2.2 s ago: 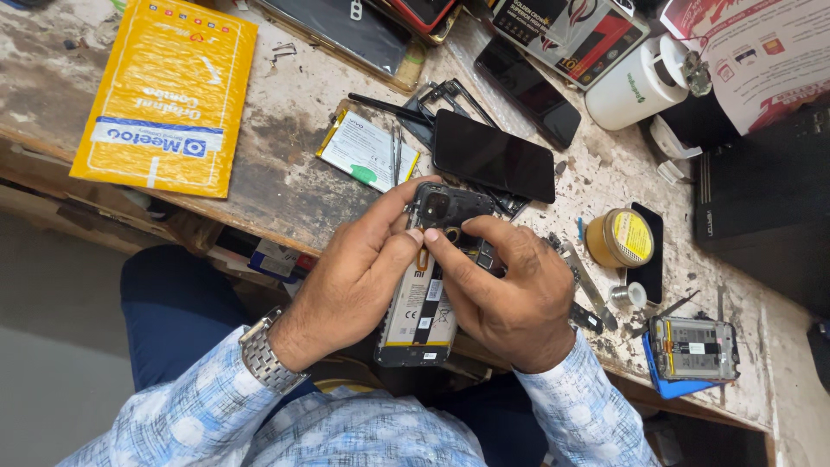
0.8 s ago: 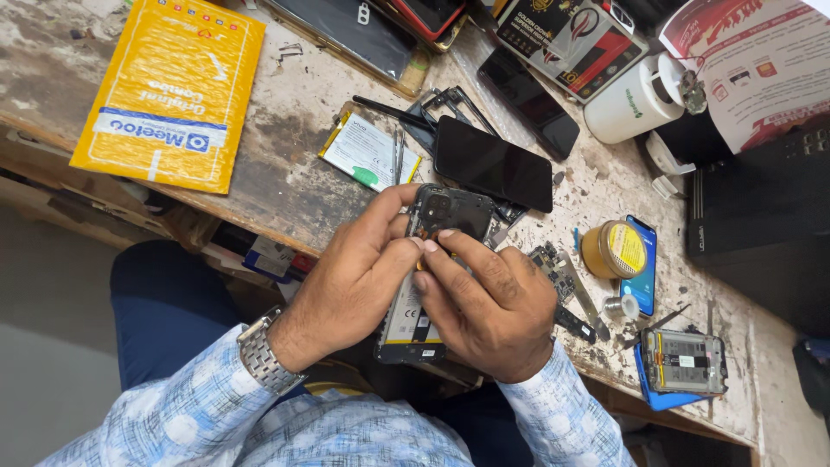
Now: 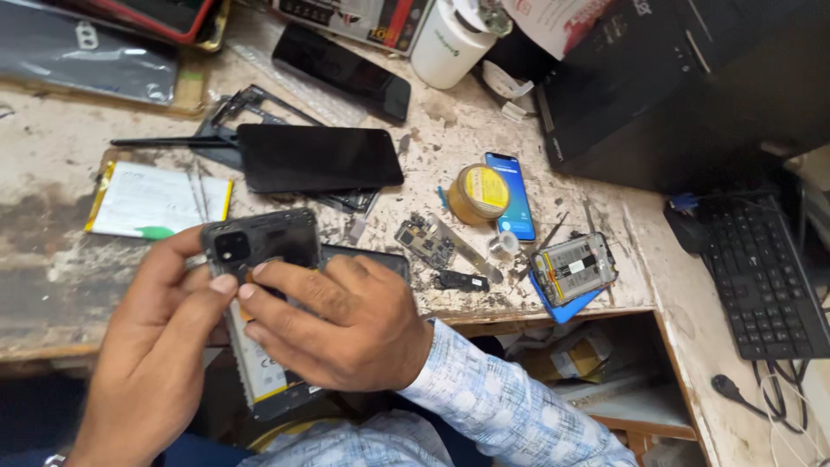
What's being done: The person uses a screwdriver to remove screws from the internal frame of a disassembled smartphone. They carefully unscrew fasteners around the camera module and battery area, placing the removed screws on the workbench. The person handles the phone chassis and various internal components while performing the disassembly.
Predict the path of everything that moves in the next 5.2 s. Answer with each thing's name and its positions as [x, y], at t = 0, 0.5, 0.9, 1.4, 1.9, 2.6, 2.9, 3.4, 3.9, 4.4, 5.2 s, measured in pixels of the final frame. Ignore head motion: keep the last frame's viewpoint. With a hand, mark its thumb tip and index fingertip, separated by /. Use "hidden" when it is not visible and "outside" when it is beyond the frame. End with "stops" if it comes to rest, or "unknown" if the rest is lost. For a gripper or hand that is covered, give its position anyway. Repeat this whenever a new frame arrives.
opened smartphone with exposed battery: [275, 318] [266, 315] [262, 308] [236, 289] [232, 288] [250, 292] [250, 296] [246, 296] [246, 295] [240, 298] [283, 296]
silver precision screwdriver: hidden hidden hidden hidden hidden hidden hidden [557, 247] [554, 246] [550, 242] [482, 327]
left hand: [219, 287]/[229, 241] [212, 289]/[216, 236] [202, 279]/[207, 228] [204, 277]/[193, 217] [204, 277]/[188, 222] [222, 288]/[214, 220] [224, 291]/[213, 220] [219, 295]/[205, 227] [222, 296]/[205, 225] [215, 298]/[199, 229] [237, 277]/[241, 216]
right hand: [254, 324]/[250, 292] [260, 331]/[253, 298] [264, 329]/[258, 298] [375, 312]/[387, 289] [382, 318]/[392, 300] [387, 311]/[394, 294] [443, 286]/[436, 269] [540, 236]/[529, 224] [542, 235]/[531, 227] [536, 232]/[521, 219] [436, 310]/[421, 284]

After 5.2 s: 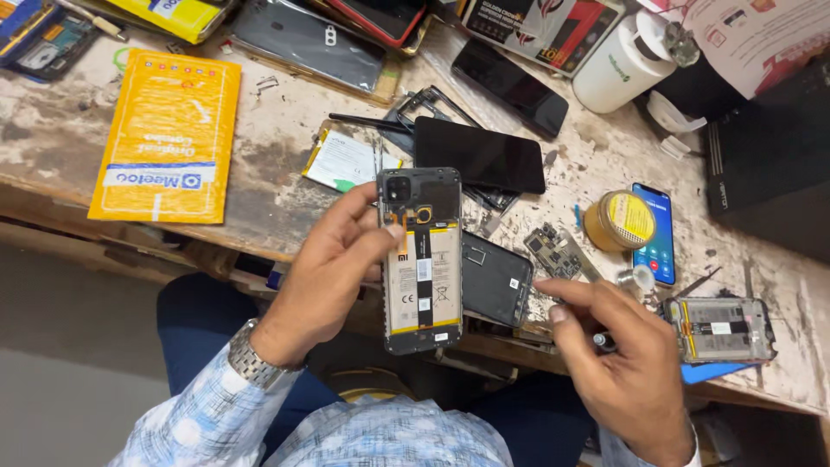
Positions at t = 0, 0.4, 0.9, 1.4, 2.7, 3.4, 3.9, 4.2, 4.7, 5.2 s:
opened smartphone with exposed battery: [421, 259] [410, 260] [395, 254] [390, 292] [423, 295] [440, 311] [437, 312] [444, 324] [446, 330] [461, 335]
silver precision screwdriver: [603, 341] [613, 339] [659, 335] [603, 317] [582, 288] [550, 307] [548, 315] [578, 292] [548, 287] [548, 289]
left hand: [394, 232]/[405, 185] [374, 212]/[396, 187] [384, 227]/[397, 188] [393, 261]/[398, 172] [447, 283]/[448, 231] [467, 289]/[468, 277] [468, 293]/[471, 244] [466, 313]/[452, 199] [468, 325]/[458, 210] [473, 332]/[467, 217]
right hand: [557, 312]/[548, 283] [583, 317]/[554, 307] [741, 276]/[687, 288] [674, 320]/[636, 308] [561, 292]/[597, 278] [544, 315]/[586, 296] [541, 326]/[583, 312] [561, 302]/[604, 284] [534, 299]/[567, 279] [549, 309]/[557, 279]

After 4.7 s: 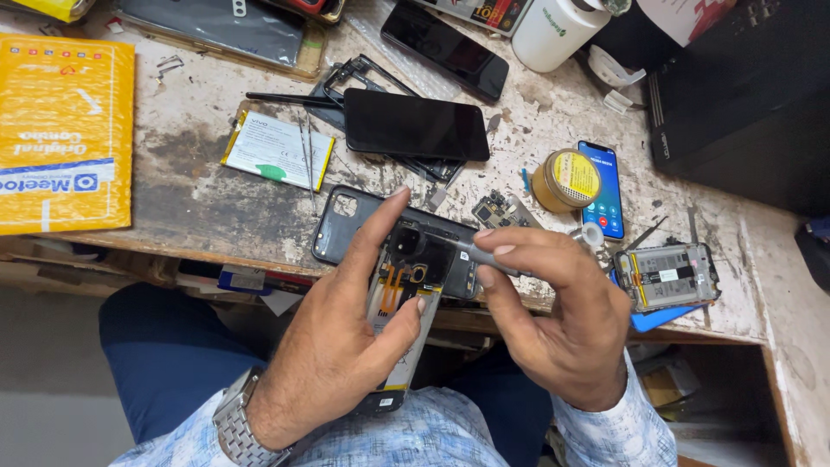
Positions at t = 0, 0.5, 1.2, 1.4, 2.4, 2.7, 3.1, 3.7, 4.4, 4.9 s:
opened smartphone with exposed battery: [396, 315] [410, 318] [409, 314] [407, 309] [325, 282] [329, 292] [340, 293] [381, 308] [394, 308] [394, 317]
silver precision screwdriver: [493, 258] [490, 260] [489, 244] [495, 240] [512, 240] [485, 243] [493, 241] [498, 275] [500, 285] [547, 265]
left hand: [418, 306]/[395, 188] [424, 313]/[403, 195] [424, 307]/[400, 190] [423, 302]/[398, 186] [336, 264]/[255, 147] [341, 274]/[278, 163] [357, 272]/[329, 187] [403, 272]/[417, 242] [414, 272]/[419, 264] [414, 293]/[419, 223]
right hand: [482, 271]/[509, 248] [494, 281]/[497, 249] [496, 273]/[491, 238] [491, 274]/[486, 238] [505, 245]/[514, 222] [479, 247]/[482, 228] [483, 246]/[489, 225] [503, 283]/[524, 254] [499, 297]/[521, 271] [536, 270]/[559, 253]

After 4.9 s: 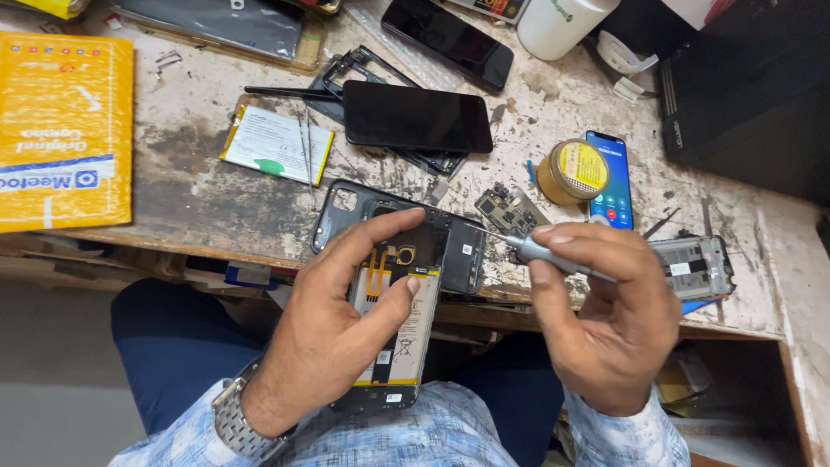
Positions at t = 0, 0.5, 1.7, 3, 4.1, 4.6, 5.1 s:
opened smartphone with exposed battery: [392, 309] [394, 312] [384, 306] [368, 305] [330, 294] [347, 294] [368, 301]
silver precision screwdriver: [547, 256] [520, 254] [500, 245] [479, 230] [473, 224] [488, 243] [466, 273]
left hand: [412, 285]/[416, 214] [413, 295]/[425, 221] [400, 290]/[411, 222] [381, 290]/[391, 218] [350, 260]/[347, 212] [371, 256]/[376, 228] [384, 258]/[390, 249]
right hand: [536, 261]/[560, 244] [513, 262]/[527, 245] [496, 258]/[512, 221] [468, 243]/[472, 213] [459, 227]/[466, 207] [475, 253]/[491, 228] [463, 286]/[483, 263]

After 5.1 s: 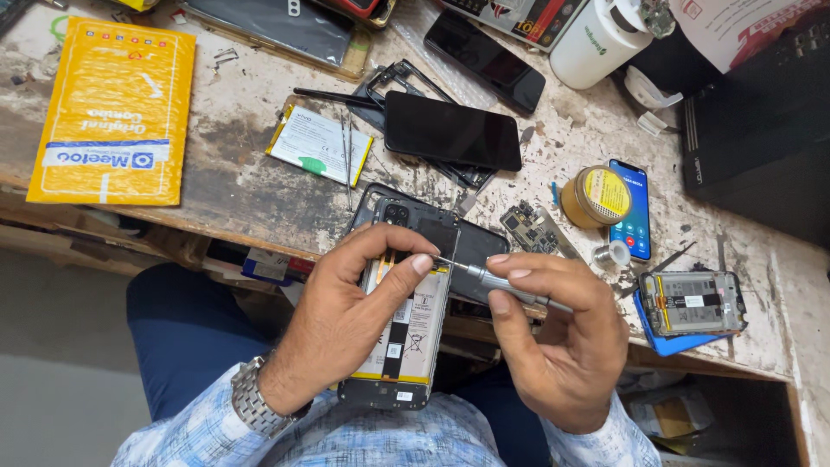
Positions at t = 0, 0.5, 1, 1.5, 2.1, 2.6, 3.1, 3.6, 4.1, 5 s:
opened smartphone with exposed battery: [403, 302] [401, 307] [402, 302] [400, 305] [404, 311] [407, 312] [405, 319] [389, 332] [353, 319] [387, 318]
silver precision screwdriver: [503, 284] [506, 287] [471, 289] [473, 286] [482, 290] [464, 290] [475, 290] [437, 298] [508, 247] [471, 300]
left hand: [424, 263]/[427, 255] [425, 267]/[432, 251] [415, 290]/[424, 205] [415, 294]/[426, 214] [421, 299]/[431, 216] [424, 300]/[435, 216] [421, 308]/[434, 225] [405, 315]/[417, 231] [370, 297]/[372, 221] [416, 282]/[417, 273]
right hand: [497, 296]/[522, 276] [497, 298]/[522, 278] [481, 301]/[498, 282] [468, 317]/[482, 271] [487, 324]/[501, 282] [476, 317]/[470, 276] [481, 324]/[470, 289] [456, 332]/[448, 301] [498, 250]/[501, 235] [476, 316]/[491, 308]

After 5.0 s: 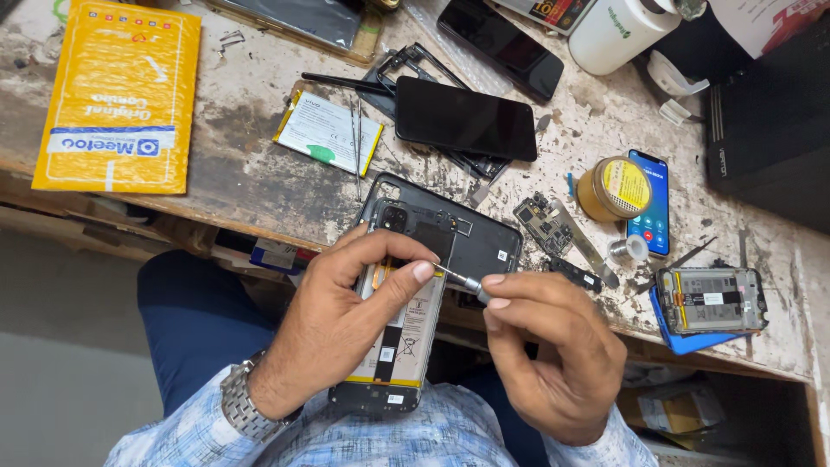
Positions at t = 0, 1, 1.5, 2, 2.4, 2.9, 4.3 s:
silver precision screwdriver: [482, 292] [478, 292] [481, 292] [514, 286] [529, 281] [540, 273] [553, 260]
left hand: [426, 272]/[427, 262] [419, 267]/[424, 260] [420, 267]/[427, 265] [430, 271]/[413, 177] [415, 272]/[389, 173] [387, 257]/[393, 182] [411, 292]/[400, 192]
right hand: [488, 309]/[504, 301] [486, 312]/[502, 304] [490, 310]/[510, 303] [518, 301]/[541, 296] [534, 299]/[558, 288] [546, 292]/[568, 284] [548, 276]/[566, 259]

